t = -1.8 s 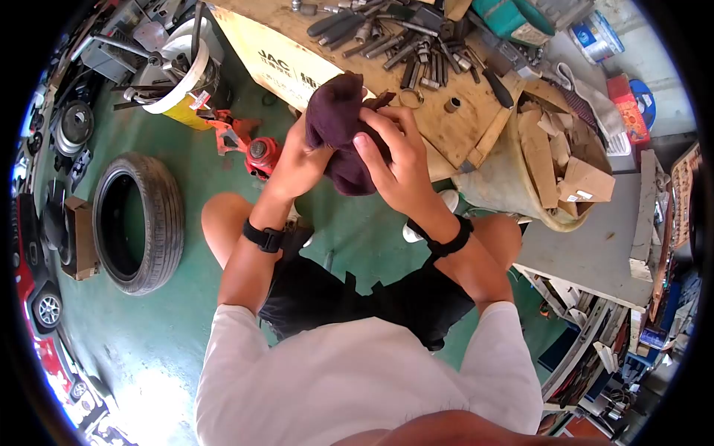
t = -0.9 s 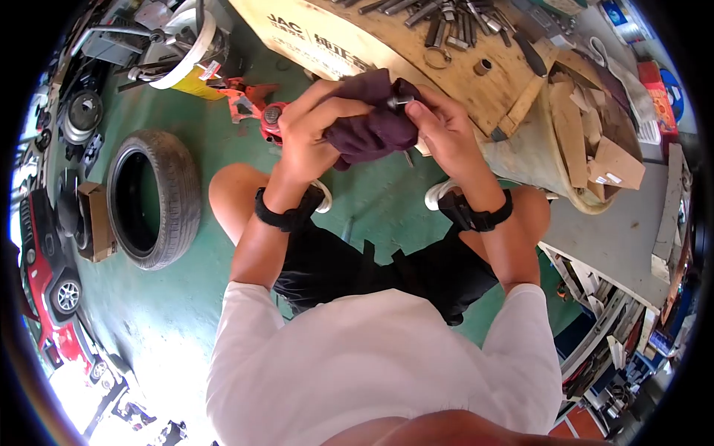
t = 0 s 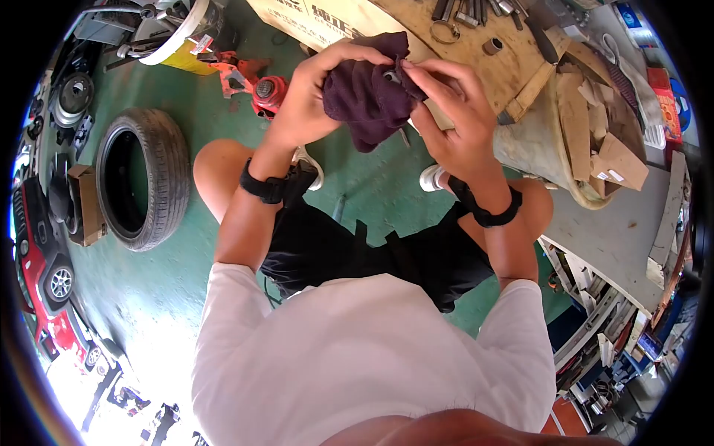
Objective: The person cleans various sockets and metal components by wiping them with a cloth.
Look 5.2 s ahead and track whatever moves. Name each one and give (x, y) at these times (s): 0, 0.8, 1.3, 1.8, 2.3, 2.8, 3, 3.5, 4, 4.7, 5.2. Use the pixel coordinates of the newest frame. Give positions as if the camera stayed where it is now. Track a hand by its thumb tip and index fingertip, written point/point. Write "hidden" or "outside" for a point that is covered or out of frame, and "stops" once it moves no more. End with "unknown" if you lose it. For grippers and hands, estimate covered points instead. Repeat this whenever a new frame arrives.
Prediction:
dark purple cloth: (368, 94) (376, 104) (372, 117) (373, 115) (368, 97) (381, 110) (377, 104) (397, 83) (311, 9) (277, 28) (261, 44)
silver universal joint socket: (393, 77) (411, 101) (422, 85) (421, 78) (399, 90) (397, 108) (399, 105) (484, 41) (515, 27) stops
left hand: (379, 102)/(385, 61) (378, 120)/(381, 94) (367, 126)/(364, 96) (373, 97)/(384, 56) (382, 105)/(384, 80) (382, 126)/(384, 99) (384, 121)/(386, 93) (400, 99)/(399, 52) (338, 28)/outside (281, 39)/(247, 14) (258, 54)/(229, 36)
right hand: (418, 99)/(410, 66) (420, 105)/(423, 84) (425, 103)/(431, 76) (430, 89)/(424, 72) (416, 102)/(421, 82) (410, 118)/(403, 95) (417, 111)/(413, 94) (485, 64)/(494, 42) (518, 39)/(525, 31) (505, 9)/outside (495, 15)/outside

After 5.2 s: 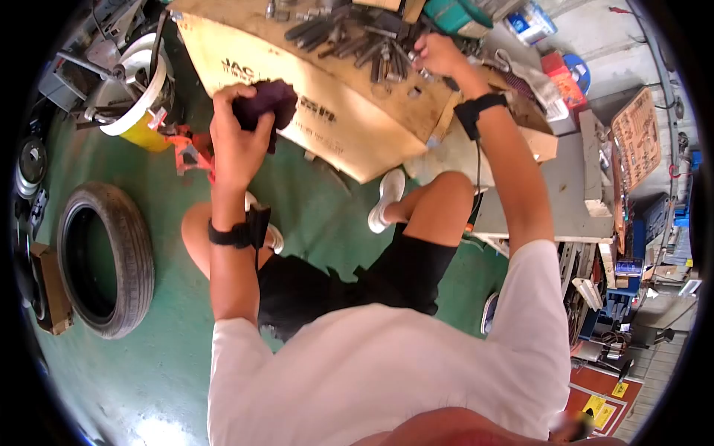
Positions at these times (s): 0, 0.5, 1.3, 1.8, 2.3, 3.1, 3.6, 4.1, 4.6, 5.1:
dark purple cloth: (267, 106) (257, 120) (168, 133) (127, 161) (161, 169) (168, 157) (169, 180) (164, 157) (148, 179) (152, 183)
silver socket with dark bit: (414, 55) (431, 51) (172, 123) (141, 139) (146, 138) hidden hidden hidden (150, 149) (149, 152)
left hand: (261, 114)/(244, 97) (251, 103)/(234, 102) (160, 123)/(160, 108) (116, 157)/(122, 139) (133, 151)/(147, 138) (180, 146)/(178, 135) (177, 162)/(175, 159) (173, 164)/(161, 145) (160, 164)/(133, 153) (123, 177)/(135, 153)
right hand: (411, 67)/(415, 53) (426, 59)/(431, 48) (174, 143)/(173, 122) (139, 124)/(142, 126) (152, 146)/(155, 135) (188, 142)/(173, 128) (176, 172)/(136, 155) (158, 143)/(151, 136) (153, 143)/(151, 136) (158, 148)/(151, 132)

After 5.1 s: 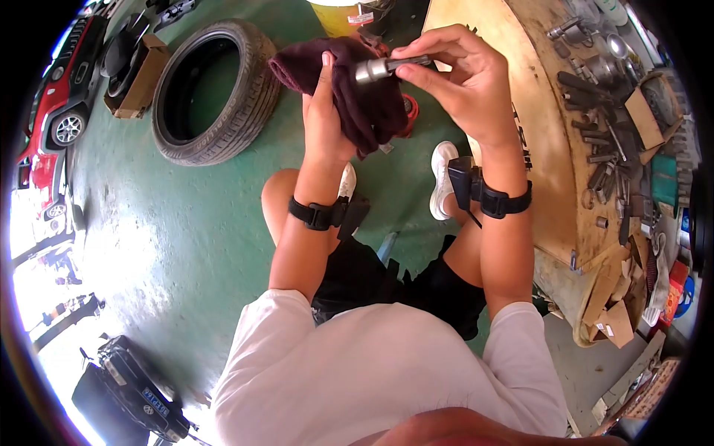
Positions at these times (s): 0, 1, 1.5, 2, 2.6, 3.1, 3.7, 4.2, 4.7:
dark purple cloth: (351, 91) (361, 98) (351, 97) (327, 99) (348, 103) (354, 113) (323, 97) (352, 84) (386, 117)
silver socket with dark bit: (388, 68) (396, 52) (373, 71) (343, 71) (374, 73) (371, 73) (354, 89) (373, 75) (379, 63)
left hand: (322, 59)/(351, 44) (355, 70)/(364, 49) (389, 82)/(370, 50) (366, 80)/(352, 56) (387, 84)/(371, 60) (370, 78)/(368, 71) (344, 78)/(339, 66) (381, 92)/(361, 45) (399, 105)/(375, 50)
right hand: (402, 75)/(408, 51) (418, 56)/(416, 33) (397, 82)/(392, 60) (376, 91)/(366, 74) (396, 86)/(398, 69) (389, 101)/(382, 87) (363, 115)/(361, 104) (381, 68)/(386, 78) (376, 70)/(383, 56)

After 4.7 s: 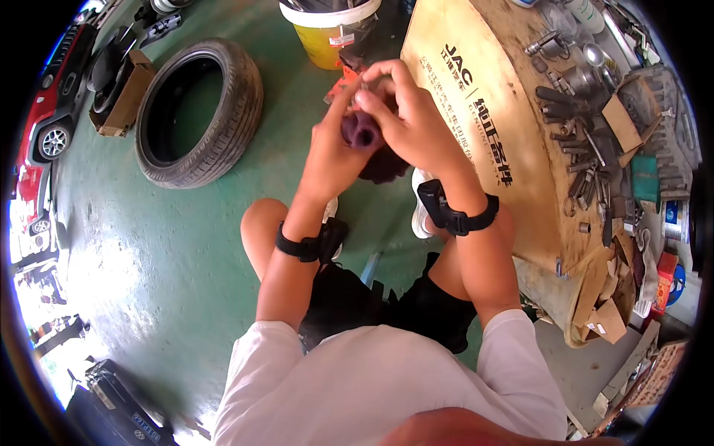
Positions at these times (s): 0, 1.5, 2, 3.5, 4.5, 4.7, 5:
dark purple cloth: (370, 140) (340, 116) (352, 99) (351, 122) (351, 100) (355, 110) (332, 139)
silver socket with dark bit: (365, 87) (294, 89) (314, 101) (295, 96) (309, 109) (317, 111) hidden
left hand: (383, 128)/(360, 74) (293, 101)/(311, 65) (321, 106)/(322, 82) (304, 98)/(289, 81) (320, 111)/(318, 91) (305, 105)/(316, 91) (278, 101)/(312, 119)
right hand: (362, 95)/(369, 80) (326, 157)/(330, 81) (355, 122)/(352, 70) (330, 134)/(336, 94) (329, 112)/(343, 74) (329, 123)/(344, 85) (323, 154)/(321, 120)

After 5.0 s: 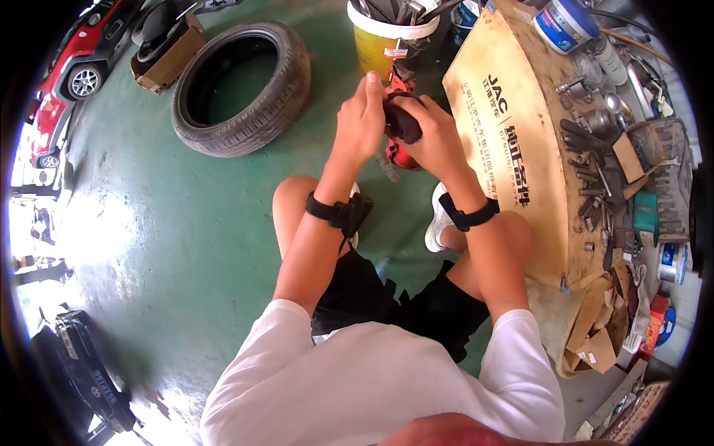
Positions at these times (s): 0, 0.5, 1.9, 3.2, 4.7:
dark purple cloth: (402, 118) (415, 147) (561, 118) hidden hidden
left hand: (371, 72)/(384, 100) (396, 78)/(401, 98) (522, 93)/(519, 85) unknown
right hand: (390, 130)/(398, 100) (402, 111)/(392, 121) (546, 83)/(532, 120) unknown

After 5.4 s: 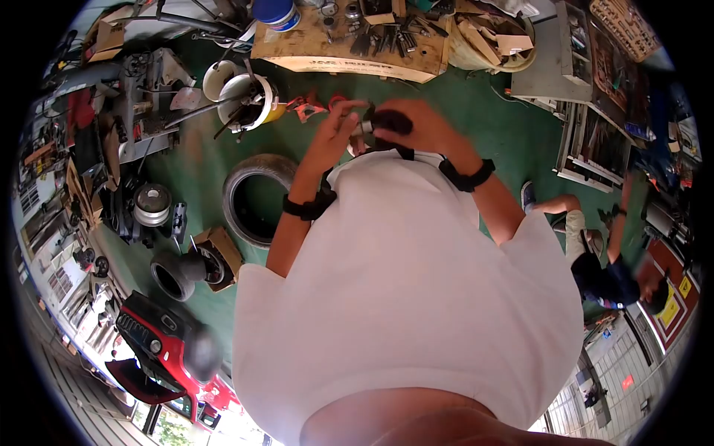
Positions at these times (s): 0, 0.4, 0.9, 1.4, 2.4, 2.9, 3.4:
dark purple cloth: (390, 124) (412, 107) (386, 104) (345, 90) (300, 130) (327, 109) (319, 129)
silver socket with dark bit: (364, 127) (388, 110) (362, 108) (344, 121) (289, 145) (308, 135) (292, 143)
left hand: (357, 119)/(366, 109) (385, 112)/(389, 103) (369, 112)/(360, 84) (349, 142)/(328, 86) (306, 148)/(275, 108) (319, 141)/(308, 121) (304, 151)/(292, 136)
right hand: (379, 136)/(377, 115) (396, 115)/(397, 103) (376, 101)/(376, 90) (341, 96)/(344, 66) (306, 146)/(280, 111) (336, 124)/(320, 99) (308, 134)/(307, 124)

